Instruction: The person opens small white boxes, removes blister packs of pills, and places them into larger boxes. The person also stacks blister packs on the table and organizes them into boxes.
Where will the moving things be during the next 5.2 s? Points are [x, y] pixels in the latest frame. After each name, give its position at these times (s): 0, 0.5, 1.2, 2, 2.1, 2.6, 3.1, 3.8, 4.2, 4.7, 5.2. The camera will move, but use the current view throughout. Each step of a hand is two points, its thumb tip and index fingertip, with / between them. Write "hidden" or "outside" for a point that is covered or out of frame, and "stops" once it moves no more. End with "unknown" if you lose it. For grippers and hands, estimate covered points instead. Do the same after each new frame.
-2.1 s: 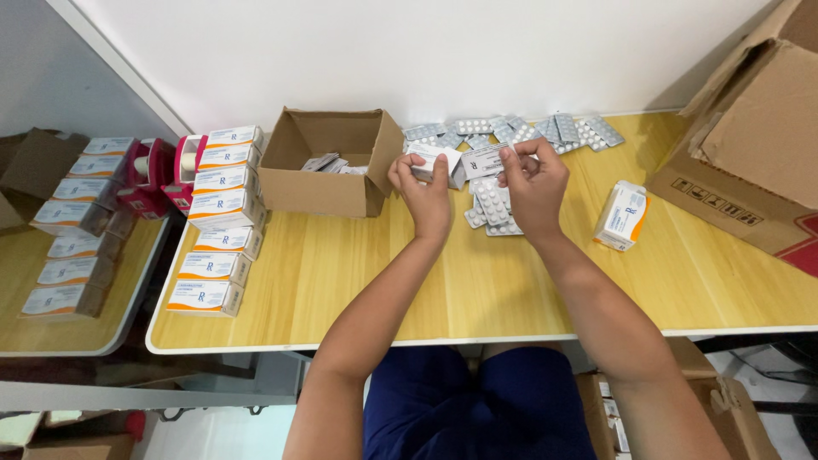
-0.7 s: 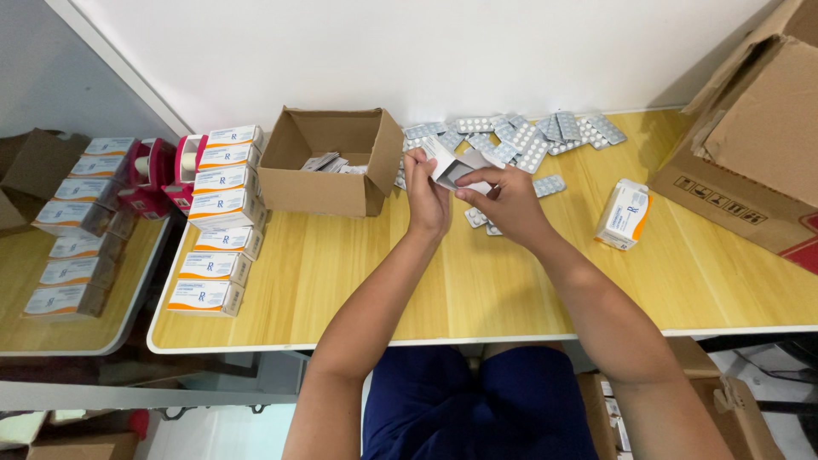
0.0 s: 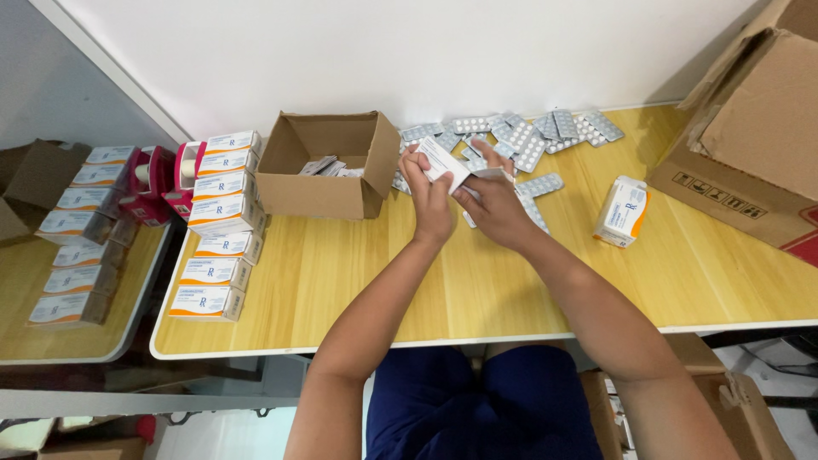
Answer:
small white medicine box with open flaps: [442, 164] [449, 166] [449, 165] [402, 215] [411, 216] [384, 200] stops
bunch of silver pill blister packs: [511, 207] [511, 207] [511, 207] [513, 210] [511, 210] [430, 171] [425, 172] [413, 169] [425, 172] [434, 174] [424, 178]
left hand: [445, 177]/[429, 162] [452, 170]/[438, 167] [458, 166]/[434, 161] [400, 238]/[391, 171] [422, 231]/[401, 157] [435, 166]/[441, 160] [447, 157]/[446, 163] [440, 154]/[441, 159] [447, 161]/[451, 167] [464, 161]/[463, 174] [456, 165]/[458, 172]
right hand: [455, 195]/[451, 181] [459, 193]/[451, 197] [466, 179]/[485, 180] [489, 202]/[505, 187] [485, 204]/[497, 187] [473, 190]/[470, 185] [494, 154]/[496, 153] [502, 175]/[510, 168] [480, 206]/[478, 183] [489, 167]/[495, 167] [502, 198]/[509, 183]

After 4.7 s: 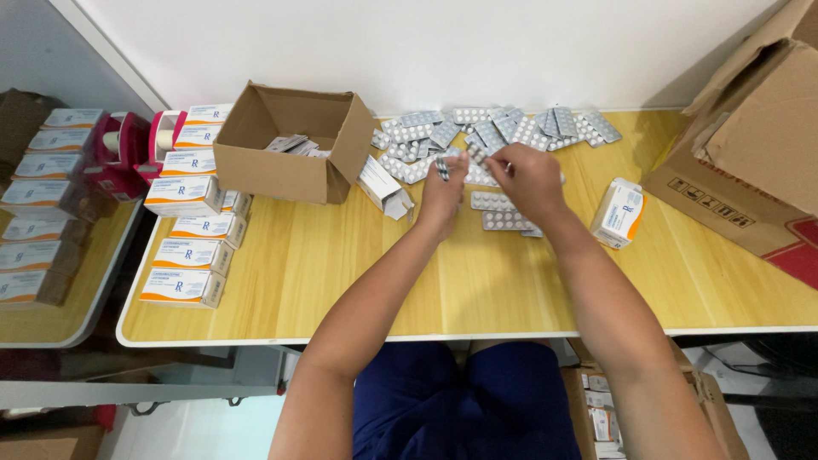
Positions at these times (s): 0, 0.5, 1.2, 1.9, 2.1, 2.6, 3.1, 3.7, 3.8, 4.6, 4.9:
left hand: [463, 157]/[461, 170] [454, 161]/[455, 168] [454, 161]/[453, 167] [462, 169]/[445, 163] [458, 162]/[453, 157] [470, 164]/[460, 162] [457, 160]/[455, 164] [457, 160]/[446, 157] [459, 163]/[446, 160] [469, 165]/[462, 167] [468, 165]/[456, 168]
right hand: [489, 165]/[495, 166] [497, 197]/[505, 182] [491, 186]/[492, 178] [463, 206]/[463, 186] [501, 183]/[493, 158] [468, 182]/[469, 178] [481, 176]/[487, 175] [497, 226]/[504, 206] [491, 190]/[503, 178] [513, 206]/[522, 192] [475, 183]/[477, 180]

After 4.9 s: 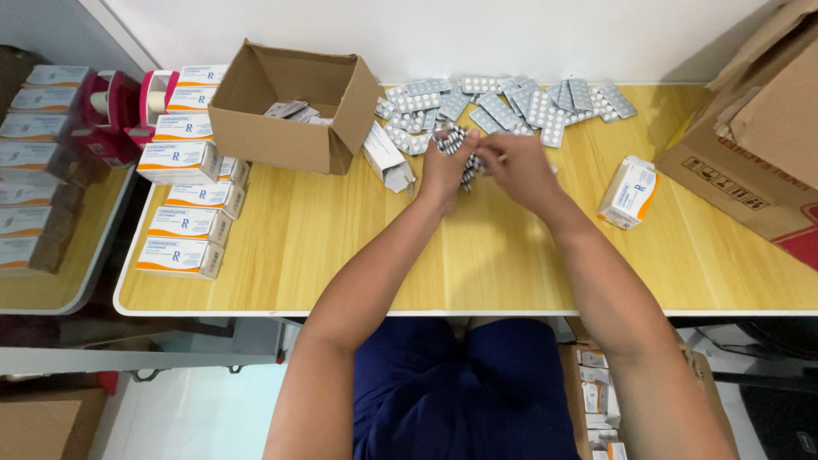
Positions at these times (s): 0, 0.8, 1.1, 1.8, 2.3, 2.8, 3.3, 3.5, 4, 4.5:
bunch of silver pill blister packs: [459, 149] [482, 162] [481, 167] [466, 141] stops
left hand: [475, 131]/[462, 135] [488, 133]/[502, 146] [494, 151]/[498, 141] [480, 128]/[473, 123] stops
right hand: [482, 151]/[484, 148] [466, 197]/[474, 110] [470, 206]/[471, 112] [490, 142]/[487, 131] [487, 145]/[486, 132] [481, 154]/[483, 135] [479, 156]/[484, 133] [482, 150]/[486, 130] [480, 151]/[486, 129] [478, 155]/[485, 130]

